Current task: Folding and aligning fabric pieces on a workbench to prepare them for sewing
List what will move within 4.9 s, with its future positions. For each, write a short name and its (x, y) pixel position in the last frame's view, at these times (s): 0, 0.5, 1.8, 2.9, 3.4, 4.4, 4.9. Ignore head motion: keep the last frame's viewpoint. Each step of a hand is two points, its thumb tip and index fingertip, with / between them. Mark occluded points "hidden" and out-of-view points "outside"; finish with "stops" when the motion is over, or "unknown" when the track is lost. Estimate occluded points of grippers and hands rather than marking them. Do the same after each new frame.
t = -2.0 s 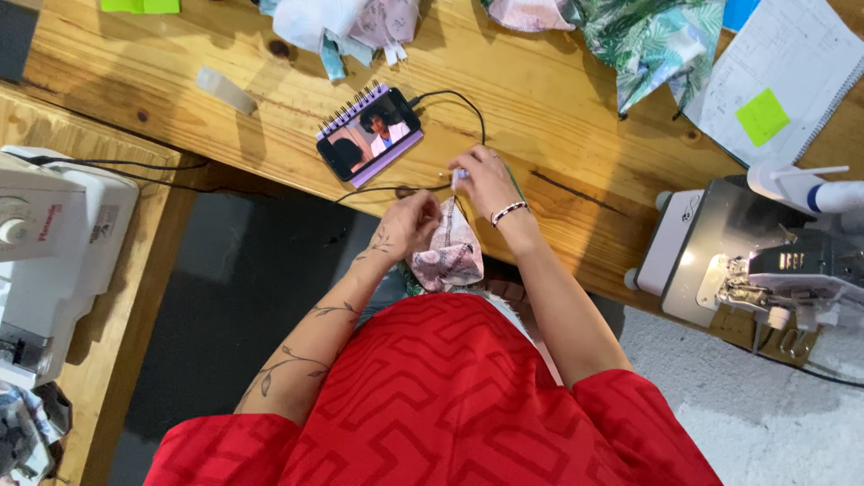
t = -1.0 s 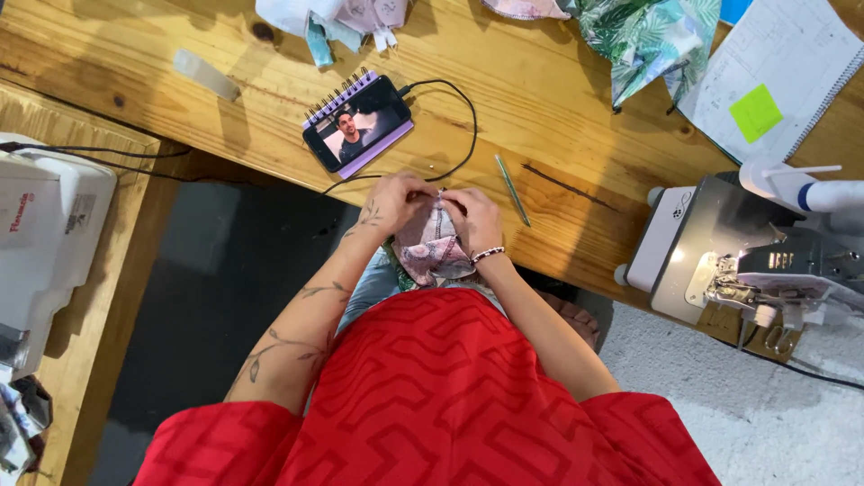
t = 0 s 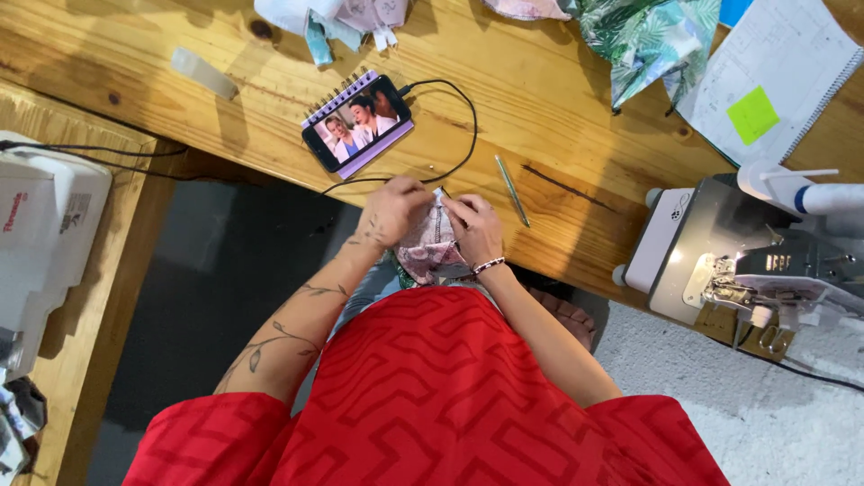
thin green pen: (512, 189) (512, 189) (512, 189) (512, 189) (512, 189) (510, 180) (480, 212)
left hand: (425, 202)/(430, 201) (440, 241)/(445, 225) (445, 255)/(442, 212) (442, 256)/(444, 210) (441, 241)/(442, 206) (438, 192)/(443, 208) (440, 189)/(441, 206)
right hand: (448, 211)/(441, 200) (447, 207)/(439, 200) (446, 204)/(444, 197) (451, 221)/(444, 205) (453, 223)/(442, 199) (508, 193)/(516, 175) (473, 212)/(478, 209)

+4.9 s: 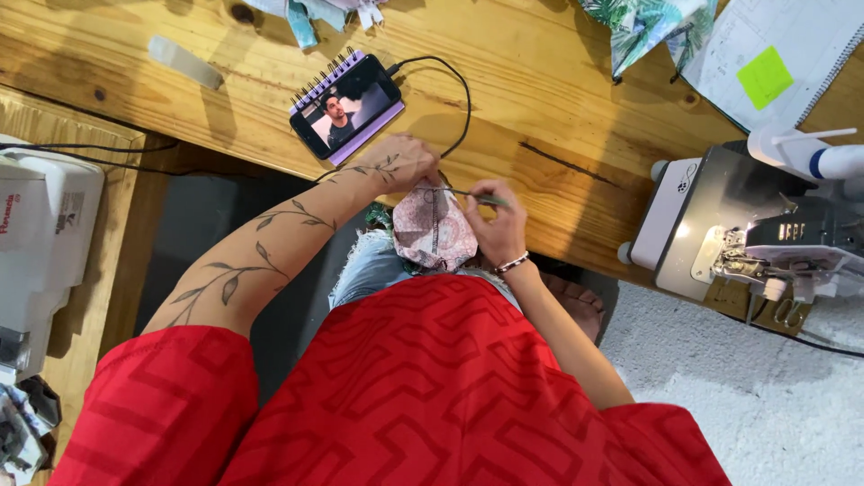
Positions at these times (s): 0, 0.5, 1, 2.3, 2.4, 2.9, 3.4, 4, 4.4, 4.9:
thin green pen: (473, 196) (456, 194) (449, 194) (442, 198) (442, 198) (446, 204) (440, 207) (442, 205) (527, 188) (502, 175)
left hand: (432, 174)/(434, 191) (431, 173)/(428, 189) (430, 170)/(426, 184) (431, 172)/(439, 190) (432, 171)/(438, 189) (429, 171)/(430, 186) (425, 169)/(423, 186) (426, 170)/(422, 185) (427, 171)/(436, 186) (426, 210)/(422, 170)
right hand: (465, 196)/(470, 192) (454, 198)/(456, 194) (455, 203)/(456, 198) (437, 209)/(438, 201) (438, 210)/(439, 202) (435, 209)/(437, 200) (427, 211)/(429, 201) (425, 210)/(427, 200) (518, 181)/(518, 175) (451, 215)/(457, 192)

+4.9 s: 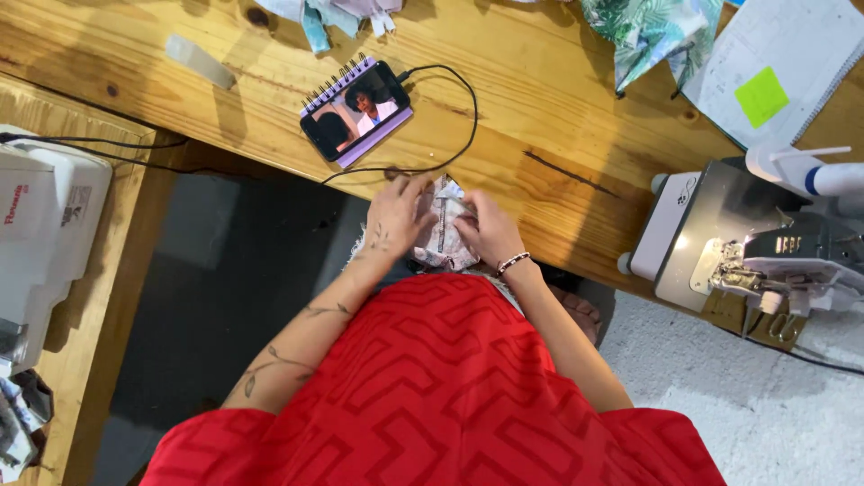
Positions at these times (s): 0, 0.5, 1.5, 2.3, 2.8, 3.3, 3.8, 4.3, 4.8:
pink and green leaf-print fabric piece: (443, 227) (444, 240) (280, 256) outside outside stops
thin green pen: (508, 186) (489, 175) (522, 129) stops
small white triangle template: hidden hidden (454, 197) (492, 234) (410, 177) (244, 134) (196, 101) (184, 98) (184, 98)
left hand: (432, 218)/(430, 178) (433, 231)/(418, 228) (233, 244)/(235, 242) outside (409, 173)/(409, 166) (241, 144)/(241, 137) (180, 98)/(163, 83) (317, 160)/(321, 147) (374, 222)/(384, 218)
right hand: (456, 223)/(463, 201) (480, 184)/(491, 182) (446, 208)/(457, 190) (481, 237)/(490, 226) (404, 190)/(421, 173) (382, 208)/(382, 194) (412, 221)/(417, 212) (412, 217)/(412, 204) (531, 154)/(542, 133)

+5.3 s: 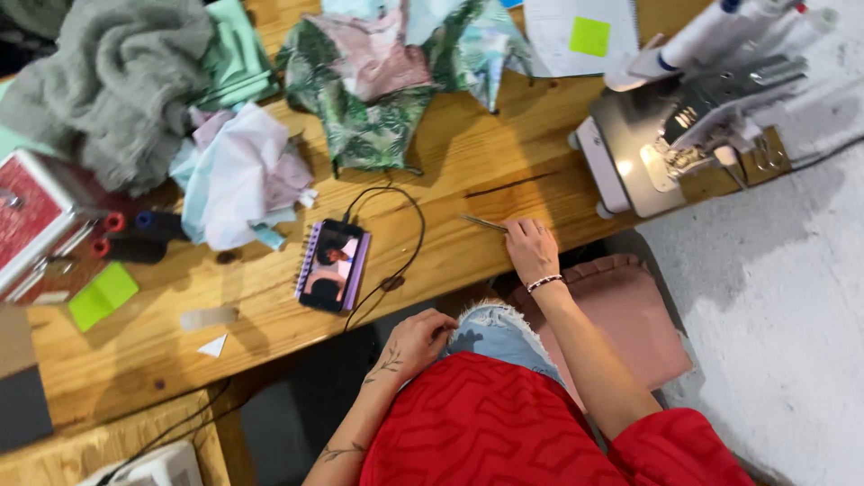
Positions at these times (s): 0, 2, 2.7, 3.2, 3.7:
thin green pen: (487, 223) (804, 172) (761, 145) (842, 5) hidden
left hand: (448, 333)/(454, 327) (541, 177)/(536, 175) unknown
right hand: (506, 234)/(507, 225) (782, 189)/(790, 184) (773, 155)/(774, 147) (805, 19)/(809, 15) (733, 194)/(757, 204)

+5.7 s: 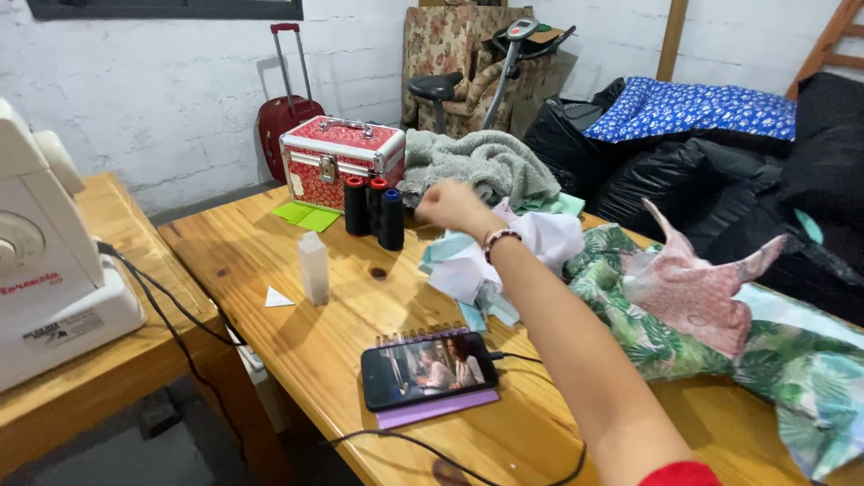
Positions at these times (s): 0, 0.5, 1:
right hand: (423, 224)/(426, 223) (459, 148)/(468, 151) unknown

